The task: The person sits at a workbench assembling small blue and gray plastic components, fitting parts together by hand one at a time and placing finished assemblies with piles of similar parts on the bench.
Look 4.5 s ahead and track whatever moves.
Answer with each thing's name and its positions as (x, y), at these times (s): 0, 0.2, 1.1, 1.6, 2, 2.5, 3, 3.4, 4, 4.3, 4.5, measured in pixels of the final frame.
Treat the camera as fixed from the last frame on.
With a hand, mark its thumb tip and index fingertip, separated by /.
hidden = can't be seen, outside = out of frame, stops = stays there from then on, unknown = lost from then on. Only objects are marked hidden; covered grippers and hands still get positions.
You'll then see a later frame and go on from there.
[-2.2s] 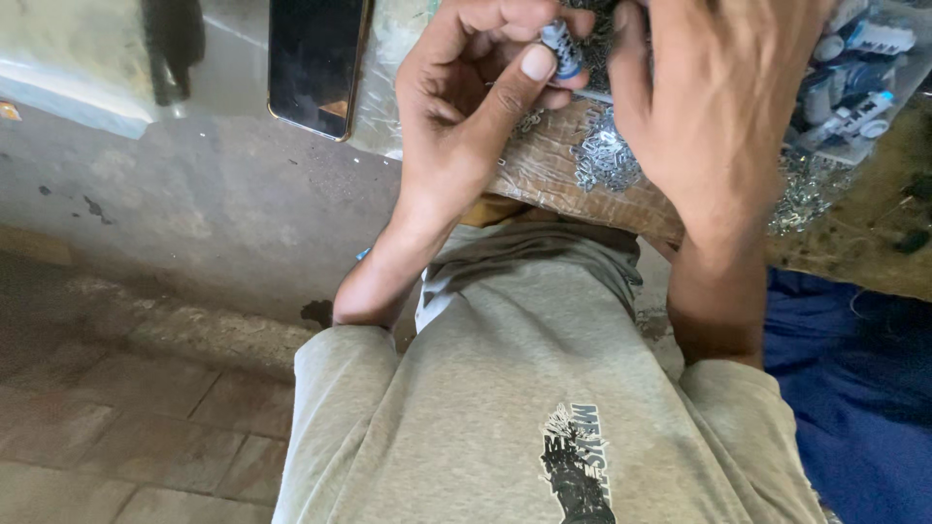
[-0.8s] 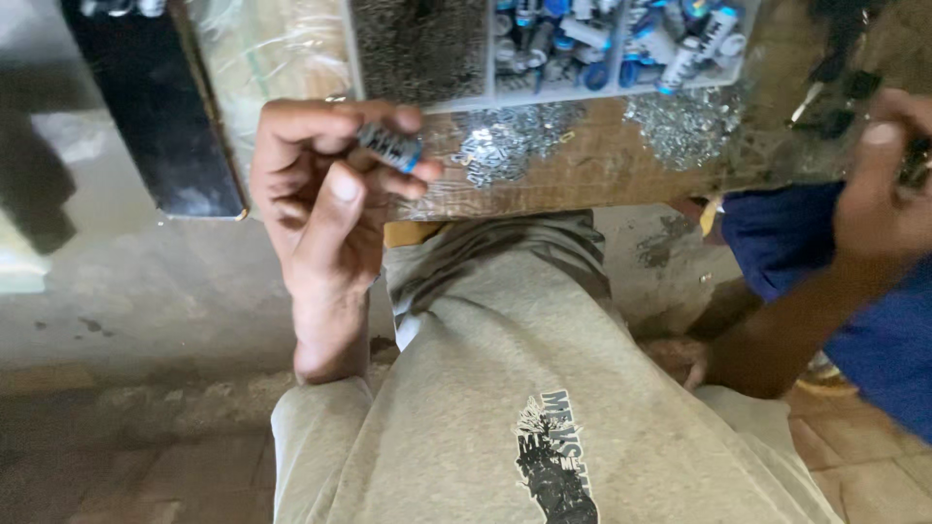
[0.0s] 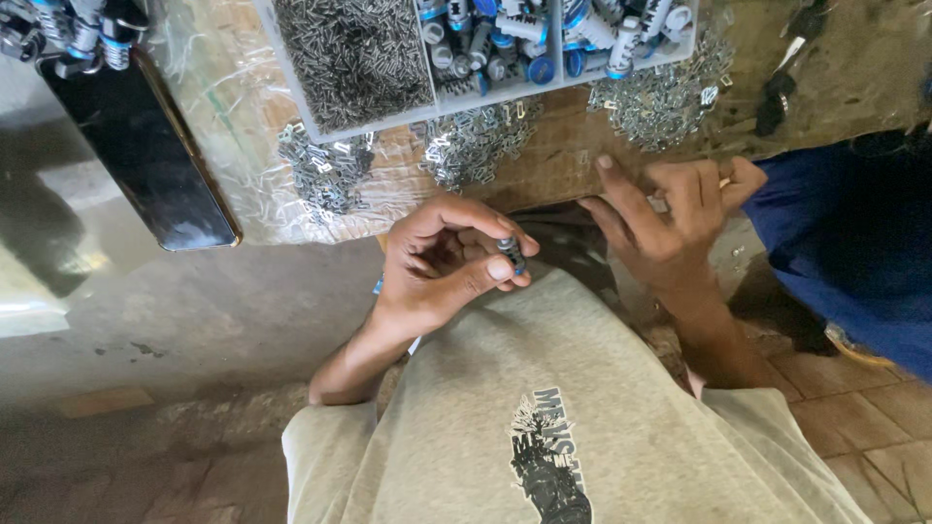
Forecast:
gray lock cylinder with blue cap: (511, 256) (527, 257) (519, 230) (481, 249) (489, 246) (488, 248) (487, 249) (487, 250) (362, 260) (356, 260) (404, 254)
left hand: (505, 266)/(499, 232) (518, 267)/(516, 236) (520, 253)/(520, 222) (481, 267)/(480, 242) (487, 261)/(485, 233) (495, 278)/(497, 256) (476, 260)/(476, 233) (481, 254)/(484, 224) (362, 263)/(346, 241) (353, 264)/(334, 245) (395, 262)/(385, 233)
right hand: (584, 203)/(599, 170) (579, 219)/(585, 227) (522, 238)/(532, 239) (520, 231)/(514, 189) (517, 237)/(514, 246) (513, 261)/(519, 219) (526, 200)/(527, 204) (496, 252)/(512, 253) (405, 245)/(394, 197) (411, 222)/(403, 200) (423, 235)/(425, 233)

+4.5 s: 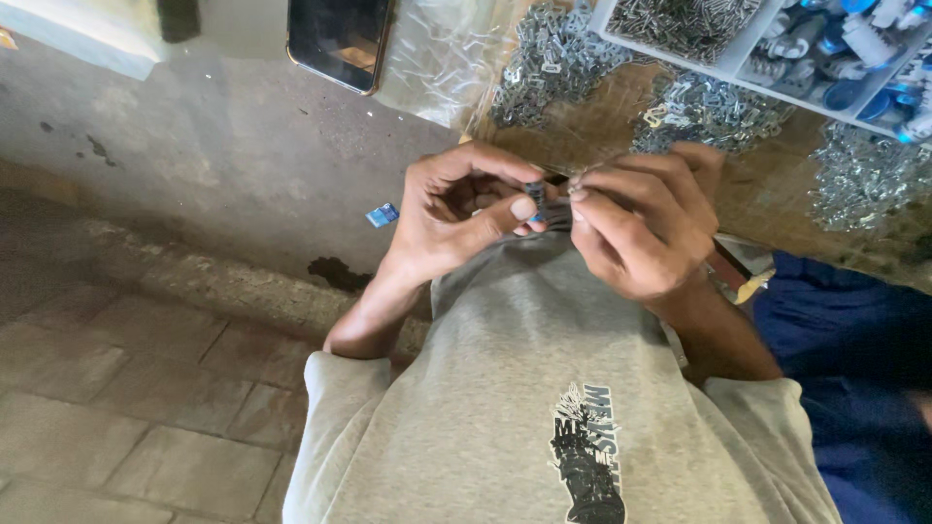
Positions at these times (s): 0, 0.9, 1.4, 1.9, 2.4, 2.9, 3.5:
gray lock cylinder with blue cap: (536, 202) (530, 188) (558, 206) (511, 181) (542, 193) (596, 228) (613, 254)
left hand: (523, 205)/(529, 173) (522, 193)/(526, 159) (546, 207)/(559, 176) (504, 184)/(507, 154) (530, 201)/(536, 163) (587, 245)/(601, 216) (605, 274)/(606, 240)
right hand: (568, 194)/(581, 195) (564, 183)/(588, 167) (558, 208)/(580, 200) (547, 171)/(565, 136) (571, 198)/(582, 192) (597, 256)/(634, 260) (892, 277)/(914, 274)

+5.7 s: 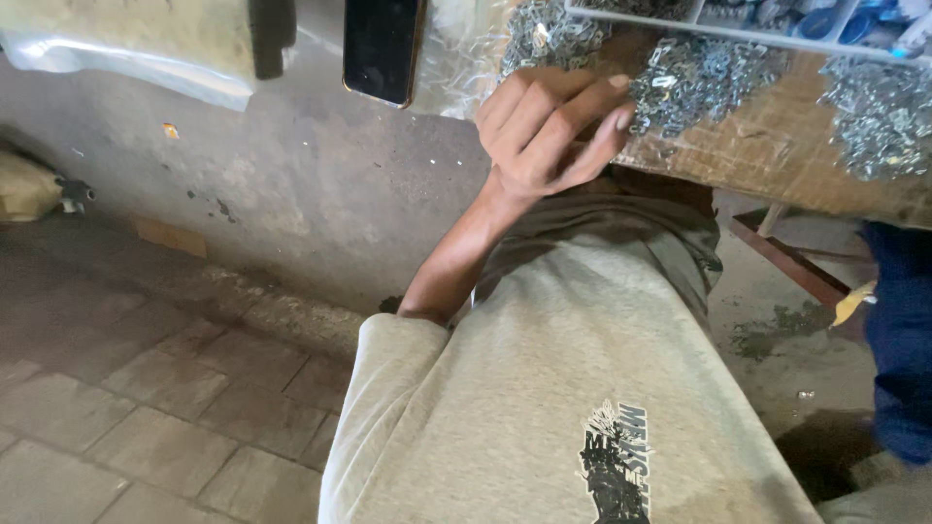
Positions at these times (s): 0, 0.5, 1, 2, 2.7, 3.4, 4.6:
left hand: (624, 96)/(613, 83) (618, 70)/(611, 55) (652, 85)/(644, 50) (713, 77)/(768, 26) outside outside outside

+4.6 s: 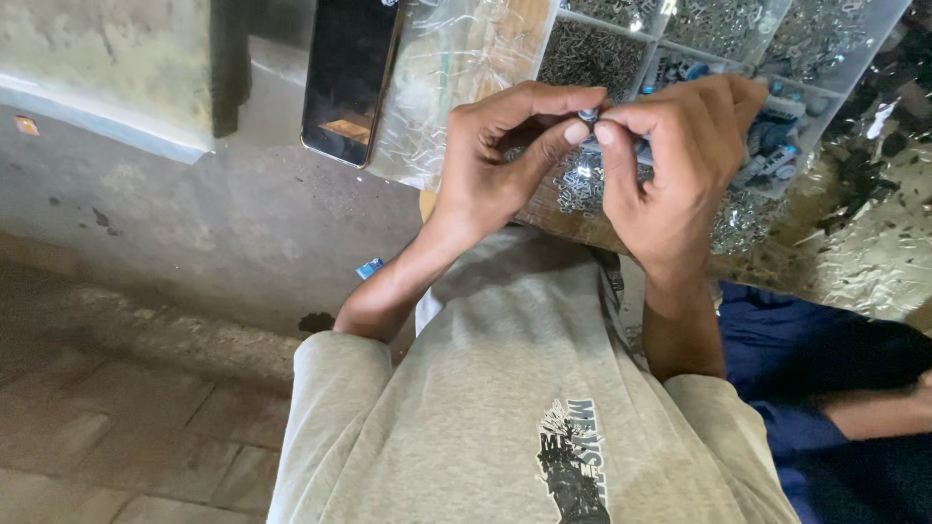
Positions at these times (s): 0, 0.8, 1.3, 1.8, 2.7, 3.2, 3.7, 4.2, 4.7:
gray lock cylinder with blue cap: (588, 121) (573, 105) (574, 109) (547, 94) (575, 116) (578, 120) (550, 105) (501, 161) (548, 234)
left hand: (581, 132)/(593, 96) (559, 110)/(570, 72) (565, 117)/(574, 79) (536, 98)/(542, 61) (566, 117)/(581, 81) (571, 125)/(585, 89) (535, 105)/(542, 74) (494, 162)/(494, 131) (539, 234)/(551, 211)
right hand: (599, 118)/(620, 126) (617, 87)/(629, 113) (589, 116)/(597, 115) (585, 84)/(613, 84) (589, 108)/(601, 110) (587, 113)/(605, 114) (838, 175)/(849, 182) (756, 265)/(773, 254) (600, 266)/(614, 254)

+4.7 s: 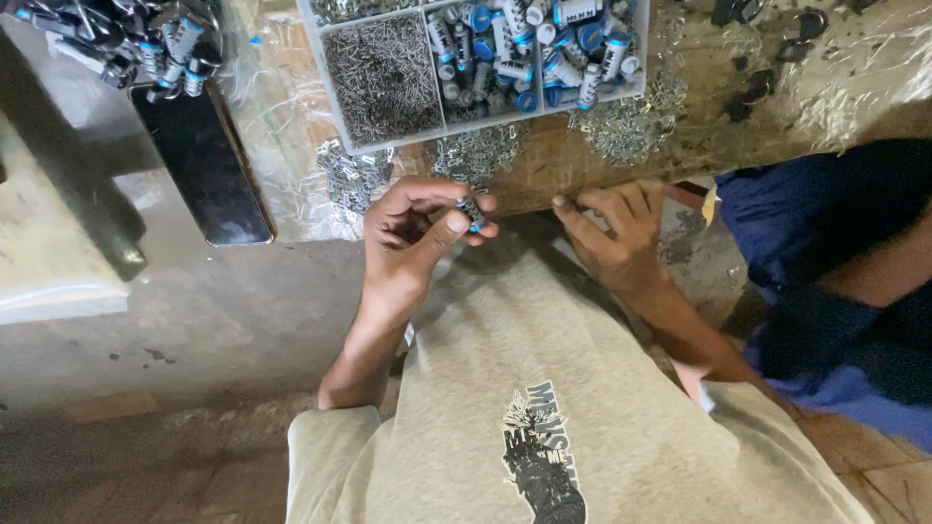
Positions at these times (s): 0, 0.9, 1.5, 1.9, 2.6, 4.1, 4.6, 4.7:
gray lock cylinder with blue cap: (470, 214) (524, 225) (529, 239) (522, 231) (530, 237) (520, 229) stops
left hand: (462, 218)/(462, 191) (513, 235)/(520, 202) (530, 252)/(536, 230) (514, 239)/(522, 212) (527, 245)/(533, 220) (514, 238)/(520, 213) stops
right hand: (553, 213)/(557, 197) (535, 223)/(556, 223) (575, 199)/(596, 151) (571, 207)/(574, 196) (531, 236)/(540, 238) (559, 215)/(566, 214) (517, 226)/(542, 244) (514, 232)/(538, 245)

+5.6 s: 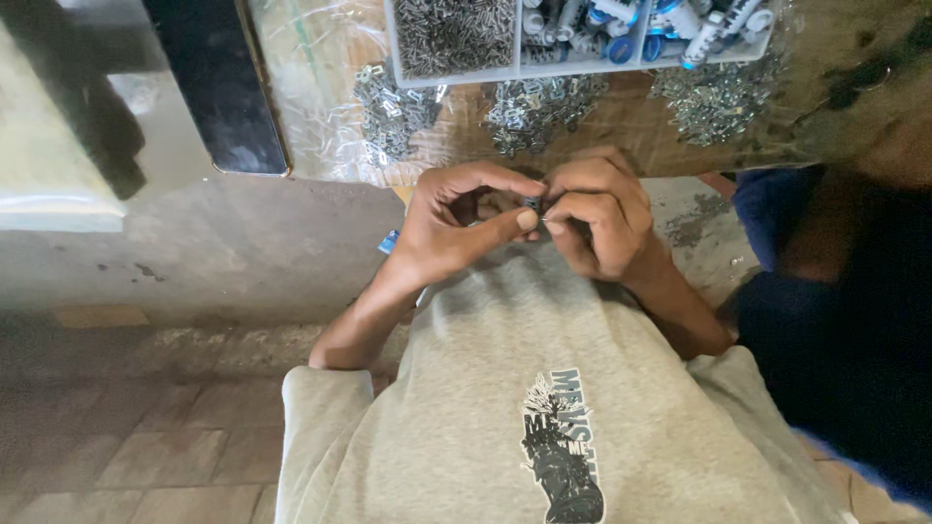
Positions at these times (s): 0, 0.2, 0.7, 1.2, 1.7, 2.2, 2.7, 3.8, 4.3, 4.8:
gray lock cylinder with blue cap: (533, 208) (537, 212) (472, 175) (412, 153) (451, 159) (466, 161) (493, 182) (506, 194) (505, 199) (505, 204)
left hand: (525, 220)/(535, 193) (532, 225)/(542, 196) (463, 178)/(462, 144) (406, 156)/(393, 128) (445, 166)/(435, 130) (459, 166)/(453, 135) (484, 182)/(488, 151) (500, 199)/(505, 171) (516, 226)/(520, 205) (515, 222)/(494, 198)
right hand: (544, 217)/(561, 209) (537, 226)/(555, 217) (501, 219)/(506, 181) (485, 170)/(476, 115) (493, 170)/(495, 111) (515, 175)/(528, 129) (511, 175)/(513, 173) (518, 200)/(517, 194) (612, 210)/(602, 190) (901, 100)/(906, 91)

